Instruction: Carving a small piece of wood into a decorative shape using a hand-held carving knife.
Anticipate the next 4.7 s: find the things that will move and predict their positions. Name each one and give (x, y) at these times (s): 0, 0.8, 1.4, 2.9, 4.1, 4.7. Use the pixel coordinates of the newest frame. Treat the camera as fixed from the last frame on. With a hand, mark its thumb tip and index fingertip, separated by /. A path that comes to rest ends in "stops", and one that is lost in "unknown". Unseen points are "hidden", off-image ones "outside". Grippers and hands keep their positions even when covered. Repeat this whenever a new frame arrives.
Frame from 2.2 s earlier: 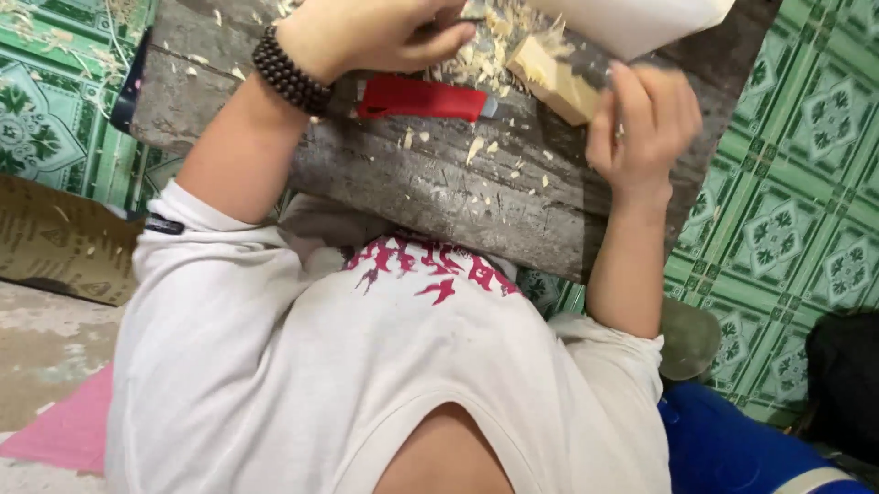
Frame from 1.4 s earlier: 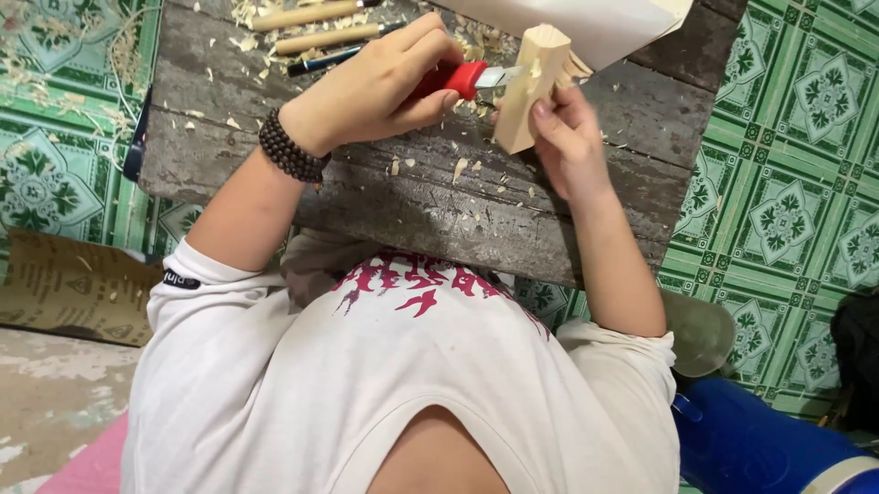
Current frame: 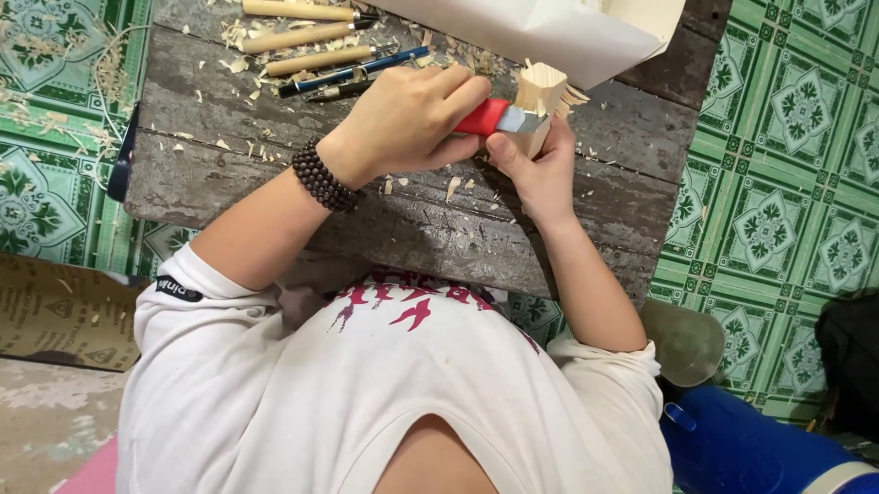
red utility knife: (474, 117) (473, 115) (488, 119) (431, 150) stops
carved wood block: (533, 110) (534, 115) (540, 110) (565, 141) (559, 135) (555, 139)
black smartphone: (124, 159) (124, 159) (124, 159) (195, 144) stops
left hand: (479, 131)/(475, 88) (479, 125)/(468, 95) (499, 124)/(512, 64) (187, 170)/(173, 177) (201, 177)/(167, 167) (196, 180)/(148, 160)
right hand: (493, 140)/(503, 127) (491, 146)/(521, 108) (502, 134)/(517, 112) (551, 133)/(557, 126) (539, 129)/(553, 120) (538, 134)/(548, 126)

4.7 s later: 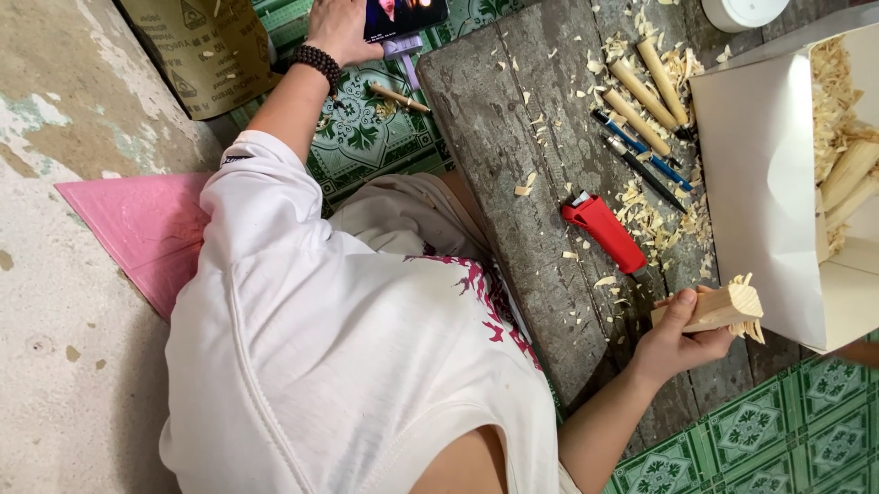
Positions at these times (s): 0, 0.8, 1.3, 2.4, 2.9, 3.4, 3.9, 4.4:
red utility knife: (604, 233) (604, 233) (604, 233) (604, 233) (604, 233) (604, 233) (637, 230) (723, 254)
carved wood block: (711, 309) (713, 304) (716, 294) (687, 301) (688, 298) (766, 294) (783, 307) (755, 290)
right hand: (695, 290)/(703, 292) (691, 287)/(702, 289) (686, 280)/(698, 282) (668, 288)/(693, 288) (672, 283)/(693, 285) (739, 283)/(768, 271) (753, 291)/(781, 287) (700, 288)/(751, 271)

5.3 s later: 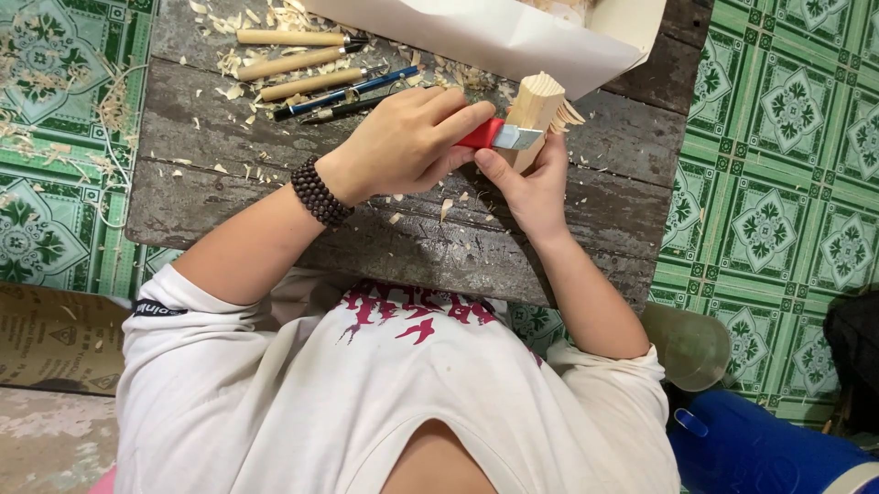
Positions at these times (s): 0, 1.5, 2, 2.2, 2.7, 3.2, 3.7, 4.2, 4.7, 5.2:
carved wood block: (530, 119) (533, 123) (530, 123) (525, 123) (512, 122) (515, 121) (513, 123) (510, 122) (515, 124) (516, 127)
left hand: (466, 148)/(487, 109) (476, 142)/(484, 103) (476, 136)/(480, 91) (470, 147)/(484, 106) (466, 127)/(468, 91) (470, 143)/(475, 97) (457, 110)/(453, 101) (449, 122)/(449, 113) stops
right hand: (482, 157)/(517, 119) (490, 149)/(518, 120) (494, 140)/(512, 124) (488, 150)/(505, 122) (487, 132)/(496, 132) (489, 141)/(503, 113) (478, 143)/(499, 122) (464, 160)/(504, 119) (469, 159)/(504, 123) (473, 157)/(503, 124)

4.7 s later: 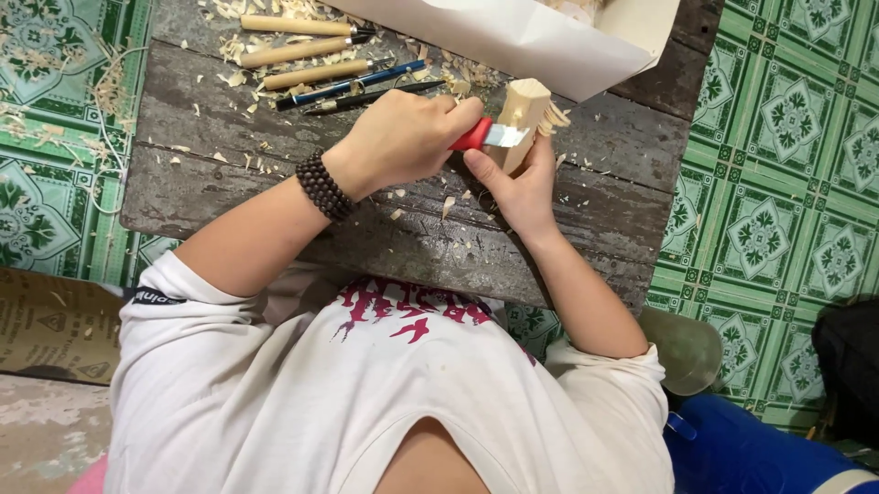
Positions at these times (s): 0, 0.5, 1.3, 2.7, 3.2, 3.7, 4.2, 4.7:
red utility knife: (464, 133) (465, 133) (474, 124) (479, 123) (475, 125) (485, 118) (495, 117) (491, 94)
carved wood block: (521, 123) (521, 126) (520, 126) (533, 135) (529, 135) (539, 130) (532, 130) (530, 128)
left hand: (452, 124)/(457, 115) (451, 124)/(460, 110) (462, 104)/(454, 95) unknown
right hand: (473, 157)/(509, 122) (477, 155)/(508, 123) (487, 142)/(503, 133) (505, 128)/(517, 126) (503, 127)/(516, 127) (520, 128)/(524, 122) (511, 133)/(514, 119) (509, 134)/(512, 112)

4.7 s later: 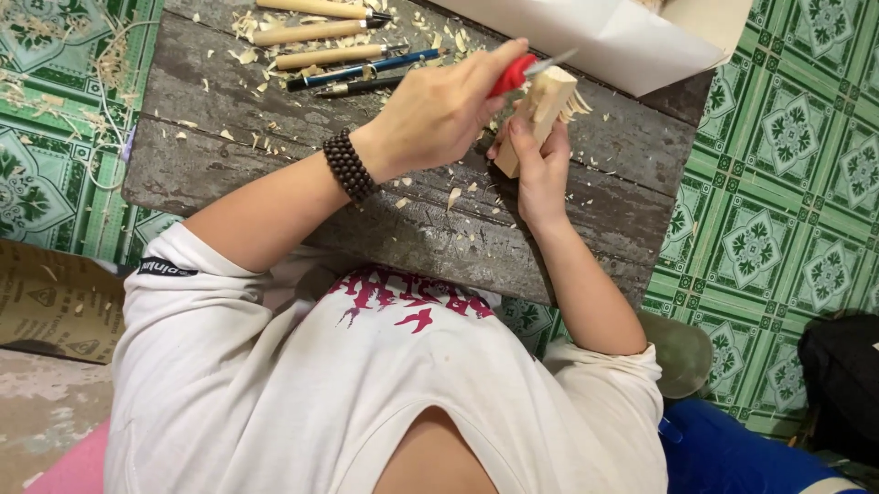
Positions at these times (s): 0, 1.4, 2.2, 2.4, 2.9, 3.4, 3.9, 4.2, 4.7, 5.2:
red utility knife: (503, 80) (444, 84) (476, 83) (484, 100) (482, 105) (481, 118) (485, 117) (486, 115) (472, 120) (462, 114)
carved wood block: (538, 118) (517, 115) (544, 124) (535, 124) (526, 129) (531, 133) (532, 137) (530, 139) (521, 137) (511, 128)
left hand: (502, 96)/(518, 41) (466, 82)/(463, 97) (492, 93)/(490, 104) (503, 116)/(481, 99) (500, 125)/(475, 92) (491, 136)/(478, 100) (498, 132)/(475, 99) (502, 129)/(476, 95) (485, 141)/(457, 109) (471, 135)/(460, 96)
right hand: (518, 123)/(521, 101) (501, 136)/(548, 104) (578, 118)/(553, 65) (569, 112)/(551, 70) (528, 149)/(551, 59) (501, 145)/(550, 74) (509, 127)/(547, 83) (512, 118)/(544, 86) (491, 144)/(534, 75) (484, 119)/(523, 77)

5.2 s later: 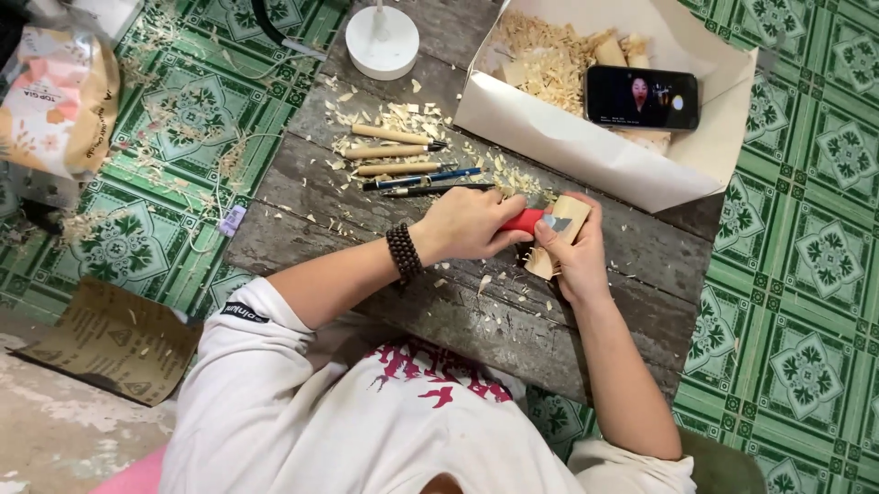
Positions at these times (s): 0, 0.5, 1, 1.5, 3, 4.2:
red utility knife: (516, 221) (540, 241) (555, 229) (545, 213) (542, 221) (541, 223)
carved wood block: (558, 235) (577, 253) (592, 241) (584, 227) stops
left hand: (523, 237)/(516, 207) (540, 254)/(535, 226) (556, 237)/(547, 214) (558, 227)/(544, 203) (547, 231)/(541, 208) (541, 232)/(538, 211)
right hand: (534, 226)/(570, 196) (538, 260)/(591, 209) (557, 251)/(602, 197) (601, 251)/(590, 192) (569, 246)/(580, 200) (549, 242)/(574, 198)

